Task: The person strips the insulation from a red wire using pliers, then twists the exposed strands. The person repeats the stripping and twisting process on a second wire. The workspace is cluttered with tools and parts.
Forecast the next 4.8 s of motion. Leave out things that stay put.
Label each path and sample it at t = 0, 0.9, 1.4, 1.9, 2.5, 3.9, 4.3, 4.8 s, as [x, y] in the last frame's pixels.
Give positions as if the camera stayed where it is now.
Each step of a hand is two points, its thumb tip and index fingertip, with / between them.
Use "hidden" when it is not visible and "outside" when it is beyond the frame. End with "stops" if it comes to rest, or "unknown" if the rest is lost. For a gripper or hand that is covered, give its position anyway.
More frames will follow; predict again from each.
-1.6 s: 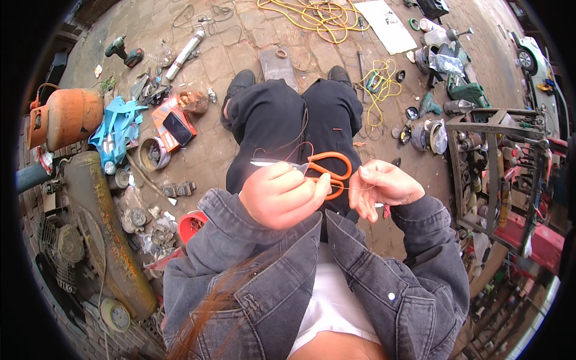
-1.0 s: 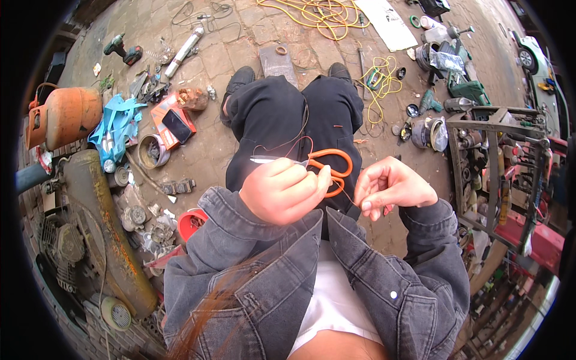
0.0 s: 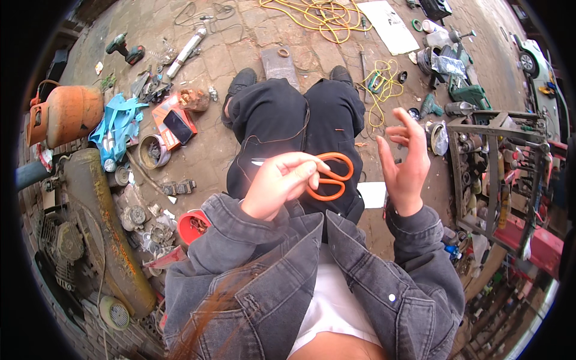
orange-handled scissors: [317, 171] [340, 179] [321, 181] [325, 179] [330, 189] [320, 185] [320, 182] [319, 196]
thin red wire: [279, 140] [259, 106] [261, 142] [254, 142] stops
left hand: [312, 165]/[325, 168] [244, 134]/[254, 131] [302, 161]/[304, 158] [314, 175]/[317, 167] [314, 186]/[318, 179] [314, 176]/[319, 173] stops
right hand: [382, 138]/[396, 120] [351, 199]/[354, 176] [313, 229]/[343, 175] [314, 225]/[344, 171] [312, 231]/[333, 181] [314, 229]/[332, 185] [310, 222]/[338, 182] [323, 220]/[325, 185]

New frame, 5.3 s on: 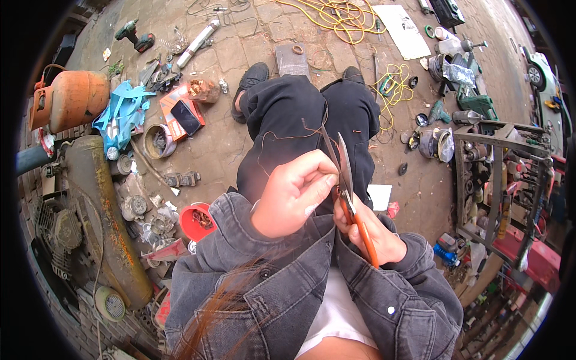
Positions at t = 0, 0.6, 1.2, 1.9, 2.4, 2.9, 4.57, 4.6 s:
orange-handled scissors: [351, 200] [359, 191] [345, 184] [344, 195] [349, 190] [354, 183] [340, 169] [340, 169]
thin red wire: [275, 138] [284, 150] [286, 150] [286, 150] [286, 150] [289, 147] [315, 177] [315, 177]
left hand: [335, 179]/[336, 180] [341, 182]/[346, 182] [327, 172]/[333, 171] [329, 173]/[334, 174] [333, 173]/[334, 179] [273, 130]/[283, 132] [324, 182]/[329, 168] [324, 181]/[329, 167]
right hand: [343, 232]/[335, 214] [358, 222]/[341, 212] [334, 216]/[351, 183] [335, 218]/[342, 189] [343, 227]/[334, 213] [349, 210]/[355, 186] [373, 154]/[366, 156] [372, 156]/[365, 157]

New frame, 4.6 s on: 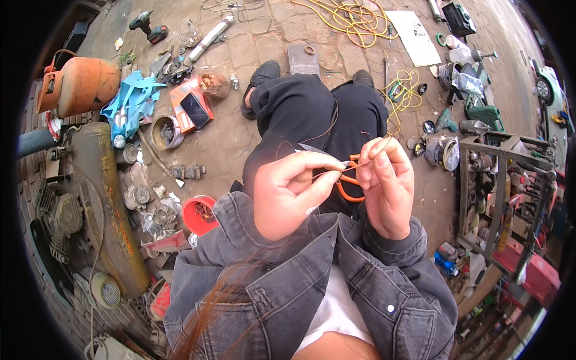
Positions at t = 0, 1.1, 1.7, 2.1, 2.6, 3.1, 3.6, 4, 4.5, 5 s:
thin red wire: [322, 173] [319, 139] [321, 137] [329, 144] [326, 147] [325, 148] [324, 152] [295, 147] [291, 144] [284, 144]
left hand: [331, 178]/[336, 165] [334, 170]/[341, 168] [333, 172]/[340, 167] [326, 166]/[329, 159] [331, 170]/[333, 159] [332, 175]/[334, 164] [325, 180]/[331, 171] [323, 202]/[330, 190] [316, 199]/[331, 175] [284, 201]/[291, 185]
right hand: [379, 155]/[373, 157] [381, 143]/[372, 149] [350, 149]/[343, 157] [360, 151]/[356, 134] [344, 166]/[348, 157] [344, 169]/[348, 160] [351, 166]/[344, 160] [334, 182]/[328, 179] [332, 184]/[327, 182] [305, 212]/[302, 208]

